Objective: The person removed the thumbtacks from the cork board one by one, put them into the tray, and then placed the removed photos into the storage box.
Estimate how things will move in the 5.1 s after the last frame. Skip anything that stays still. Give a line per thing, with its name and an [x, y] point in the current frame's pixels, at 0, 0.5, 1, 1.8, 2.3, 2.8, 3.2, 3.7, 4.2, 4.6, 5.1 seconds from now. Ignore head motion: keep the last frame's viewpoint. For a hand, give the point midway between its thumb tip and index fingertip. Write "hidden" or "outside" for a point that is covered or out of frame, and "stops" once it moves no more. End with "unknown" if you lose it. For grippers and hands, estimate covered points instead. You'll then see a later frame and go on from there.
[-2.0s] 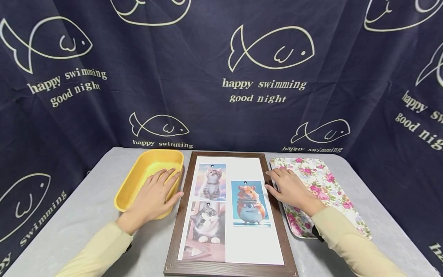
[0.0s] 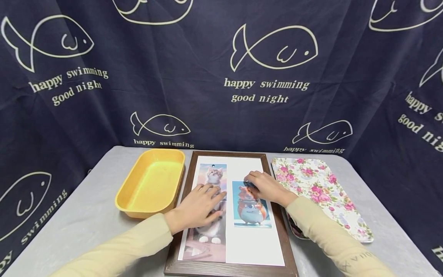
small dark thumbtack: [246, 184] [246, 184] [246, 184] [246, 182] [246, 182] [246, 182] [245, 180] [246, 177] [254, 176] [260, 174] [271, 175]
left hand: [228, 204] [236, 207] [241, 207] stops
right hand: [251, 186] [249, 184] [249, 183] [247, 181] [245, 184] [245, 185] [247, 183] [249, 180] [257, 177] [264, 176] [275, 174]

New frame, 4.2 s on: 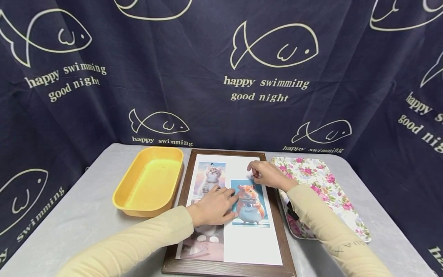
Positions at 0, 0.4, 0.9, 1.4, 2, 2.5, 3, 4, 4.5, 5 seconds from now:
small dark thumbtack: [253, 175] [259, 173] [270, 174] [277, 174] [279, 175] [280, 175] [280, 175] hidden hidden hidden
right hand: [256, 176] [263, 175] [274, 173] [282, 175] [285, 177] [286, 177] [286, 177] [280, 175] [272, 177] [266, 180]

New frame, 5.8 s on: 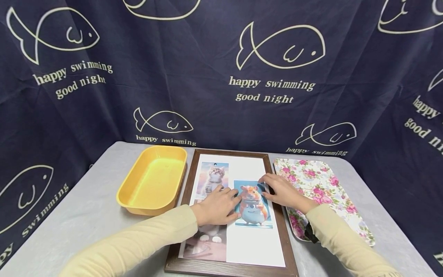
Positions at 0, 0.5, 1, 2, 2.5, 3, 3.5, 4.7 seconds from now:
left hand: [245, 207] [245, 207] [246, 204] [229, 181] [213, 175] [194, 167] [173, 164] [136, 164]

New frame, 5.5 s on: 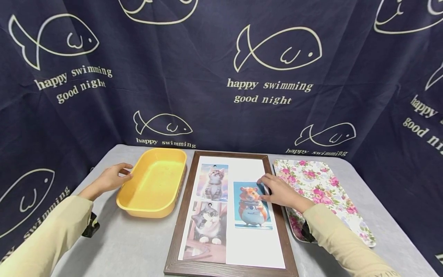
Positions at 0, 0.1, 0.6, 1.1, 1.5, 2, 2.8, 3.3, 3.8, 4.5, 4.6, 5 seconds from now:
hamster photo: [252, 205] [252, 205] [253, 204] [252, 203] [252, 202] [252, 197] [247, 191] [236, 191] [223, 190] [204, 188] [201, 188] [190, 185]
right hand: [262, 192] [262, 191] [263, 188] [264, 186] [264, 183] [264, 176] [259, 169] [248, 169] [236, 169] [217, 167] [215, 167] [205, 165]

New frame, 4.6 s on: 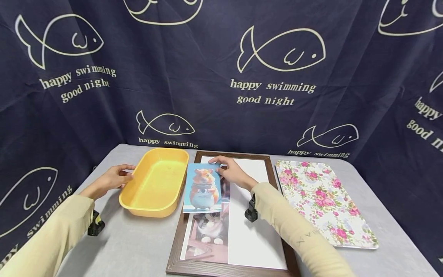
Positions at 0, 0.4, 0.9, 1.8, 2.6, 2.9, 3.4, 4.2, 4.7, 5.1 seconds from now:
hamster photo: [204, 188] [192, 186] [182, 182] [169, 177] [167, 183] [164, 187] [161, 187] stops
left hand: [138, 175] [138, 175] [138, 175] [138, 175] [138, 175] [138, 175] [138, 175] [137, 171] [140, 165] [145, 162]
right hand: [217, 167] [207, 165] [199, 162] [185, 158] [179, 165] [179, 166] [179, 168] [183, 164] [195, 161] [206, 162]

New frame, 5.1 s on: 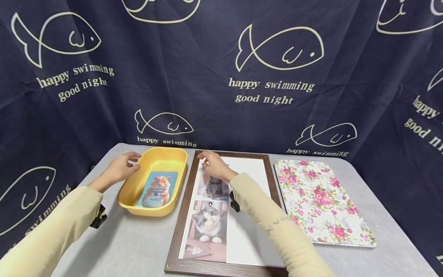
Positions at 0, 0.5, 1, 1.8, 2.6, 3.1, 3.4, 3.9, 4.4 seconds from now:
left hand: [143, 161] [150, 161] [163, 162] [186, 170] [200, 177] [206, 182] [208, 186] [210, 189] [209, 190]
right hand: [204, 161] [214, 163] [221, 165] [221, 166] [219, 167] stops

